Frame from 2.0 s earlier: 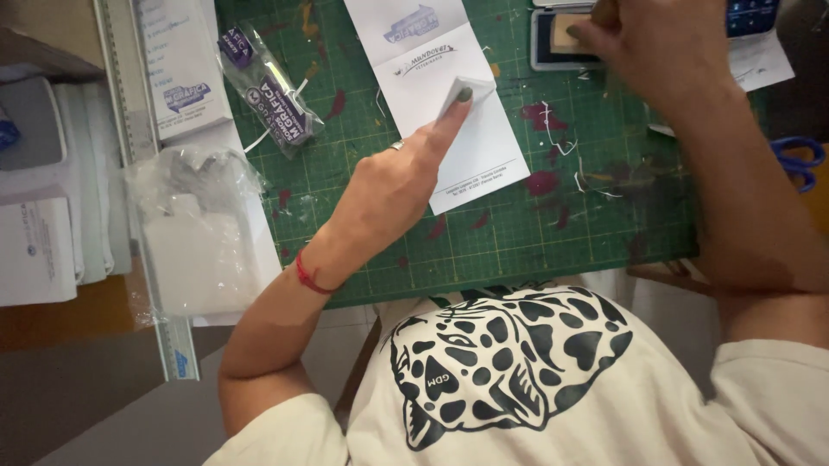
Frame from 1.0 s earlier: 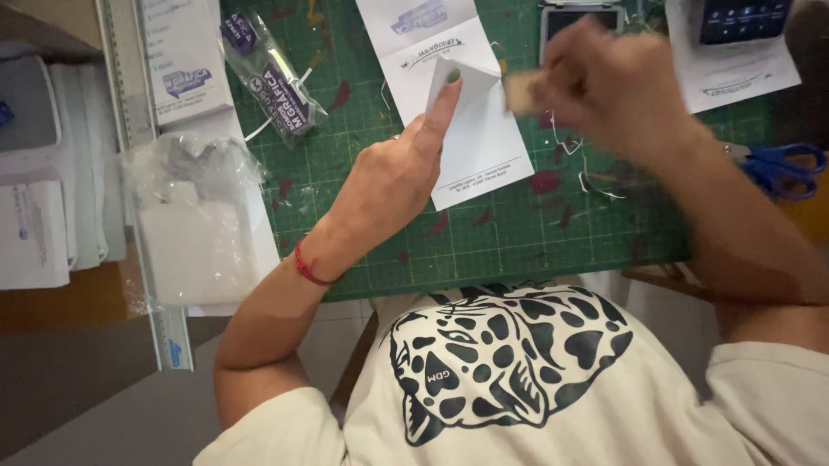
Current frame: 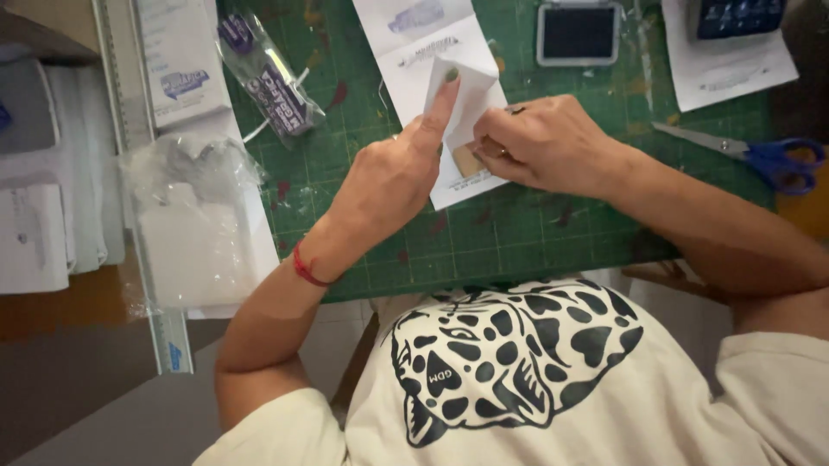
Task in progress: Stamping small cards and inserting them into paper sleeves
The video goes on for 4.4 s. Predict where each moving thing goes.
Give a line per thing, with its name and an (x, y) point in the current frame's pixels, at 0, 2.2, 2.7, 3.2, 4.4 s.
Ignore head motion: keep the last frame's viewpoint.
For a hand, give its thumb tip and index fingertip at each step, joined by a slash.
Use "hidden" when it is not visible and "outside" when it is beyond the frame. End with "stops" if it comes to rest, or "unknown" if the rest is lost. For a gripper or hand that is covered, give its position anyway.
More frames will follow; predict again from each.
wooden rubber stamp: (475, 157) (589, 32) (587, 29) stops
left hand: (428, 148)/(450, 93) (466, 195)/(487, 143) (470, 190)/(485, 136) (430, 155)/(468, 120) (469, 190)/(480, 133)
right hand: (482, 147)/(493, 139) (602, 23)/(621, 45) unknown

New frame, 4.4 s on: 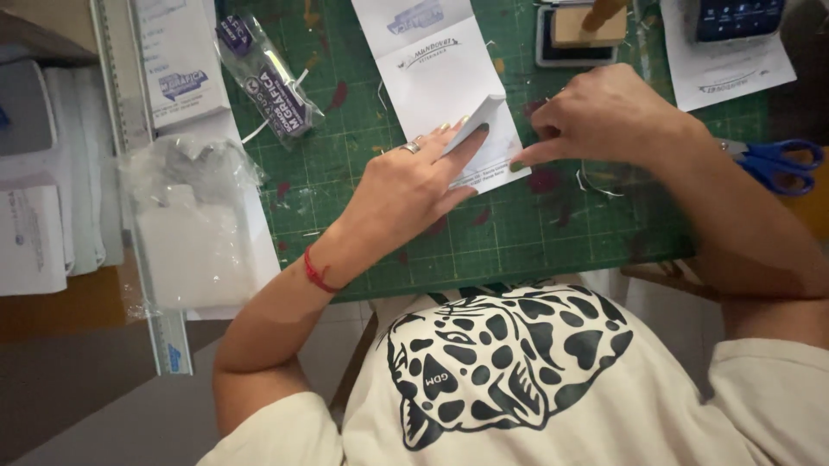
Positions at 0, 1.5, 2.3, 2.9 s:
wooden rubber stamp: (589, 23) (584, 20) (577, 17) (476, 156)
left hand: (468, 189)/(479, 131) (416, 149)/(487, 121) (430, 148)/(460, 103) (431, 151)/(452, 94)
right hand: (522, 163)/(570, 137) (574, 22)/(604, 13) (582, 6)/(605, 16) (477, 142)/(500, 139)

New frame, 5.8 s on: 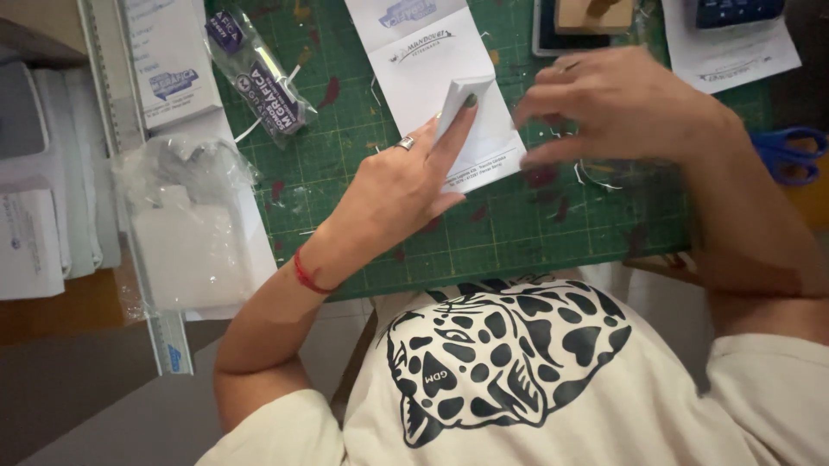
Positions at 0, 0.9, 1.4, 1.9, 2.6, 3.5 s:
wooden rubber stamp: (593, 13) (593, 13) hidden hidden (472, 154) (471, 153)
left hand: (460, 196)/(467, 115) (433, 157)/(461, 111) (408, 151)/(476, 115) (427, 150)/(452, 104) (432, 155)/(449, 100) (432, 157)/(452, 102)
right hand: (531, 164)/(527, 121) (521, 87)/(522, 86) unknown

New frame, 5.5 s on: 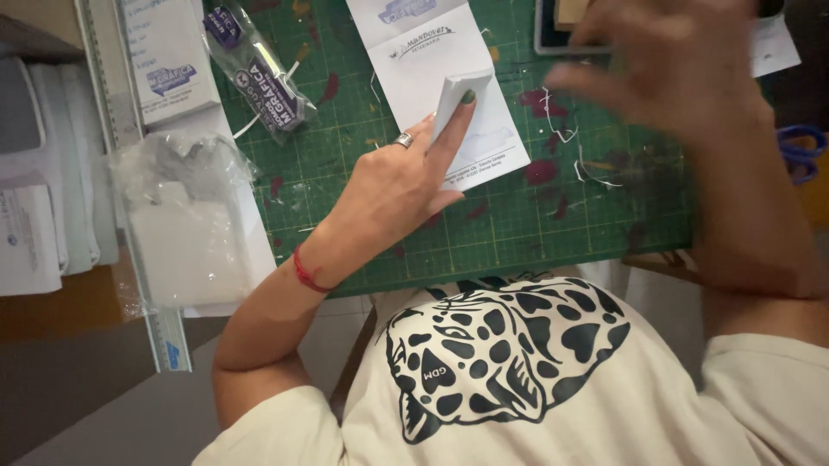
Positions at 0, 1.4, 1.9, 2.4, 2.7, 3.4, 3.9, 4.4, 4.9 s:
wooden rubber stamp: (575, 13) (575, 13) (575, 13) (575, 13) (575, 13) (580, 6) (571, 11) (576, 14) (510, 107)
left hand: (459, 197)/(465, 111) (459, 169)/(469, 106) (467, 187)/(467, 107) (463, 190)/(464, 106) (460, 182)/(467, 107) (405, 147)/(479, 111) (418, 147)/(461, 102) (422, 146)/(455, 97) (424, 148)/(448, 93)
right hand: (542, 80)/(593, 36) (523, 112)/(514, 108) (525, 141)/(494, 128) (524, 149)/(497, 131) (515, 146)/(494, 135) (589, 3)/(612, 9) (576, 6)/(604, 5) outside/(613, 17) (514, 87)/(536, 75)

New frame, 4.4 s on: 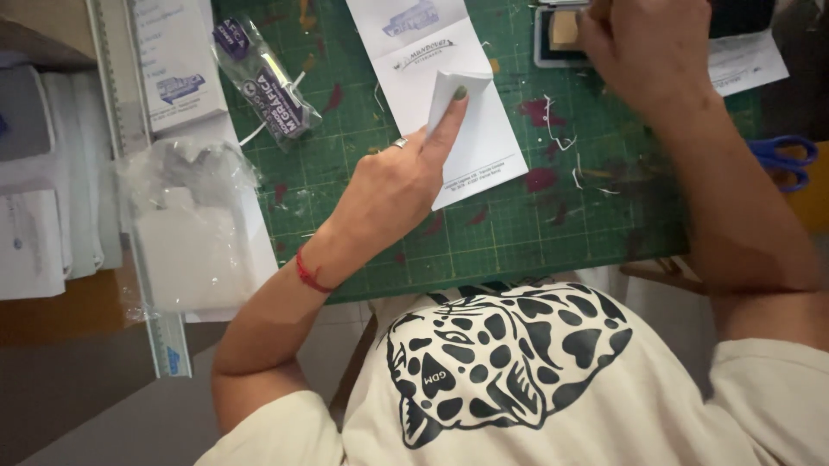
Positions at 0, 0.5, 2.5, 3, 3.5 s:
wooden rubber stamp: (571, 27) (509, 115) (570, 28) stops
left hand: (423, 153)/(455, 106) (425, 155)/(449, 101) (455, 207)/(475, 136) (453, 200)/(472, 132) (451, 191)/(469, 129)
right hand: (583, 10)/(607, 30) (513, 97)/(533, 85) (586, 12)/(604, 33) (581, 13)/(602, 29) (537, 85)/(563, 73)

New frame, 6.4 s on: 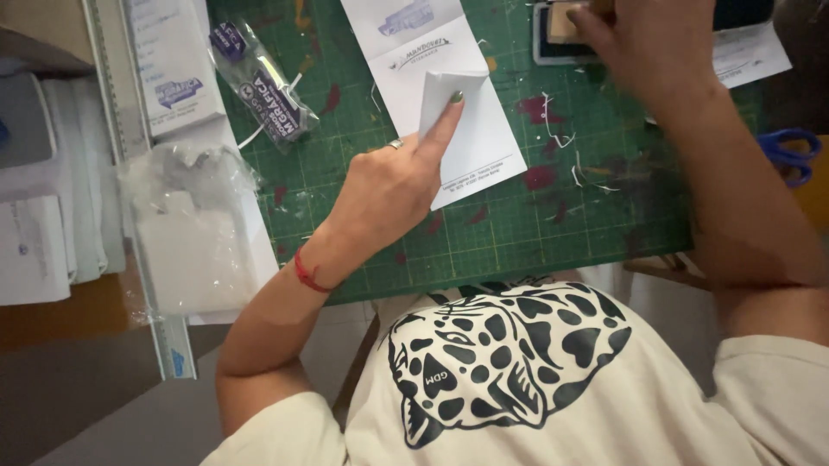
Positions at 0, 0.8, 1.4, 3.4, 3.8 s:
wooden rubber stamp: (573, 21) (472, 158) (470, 156) (573, 14) (573, 16)
left hand: (426, 154)/(453, 108) (433, 157)/(450, 103) (437, 159)/(455, 109) (415, 151)/(477, 120) (421, 153)/(462, 114)
right hand: (583, 11)/(602, 18) (475, 145)/(490, 139) (476, 142)/(489, 135) outside/(614, 22) (582, 6)/(604, 20)

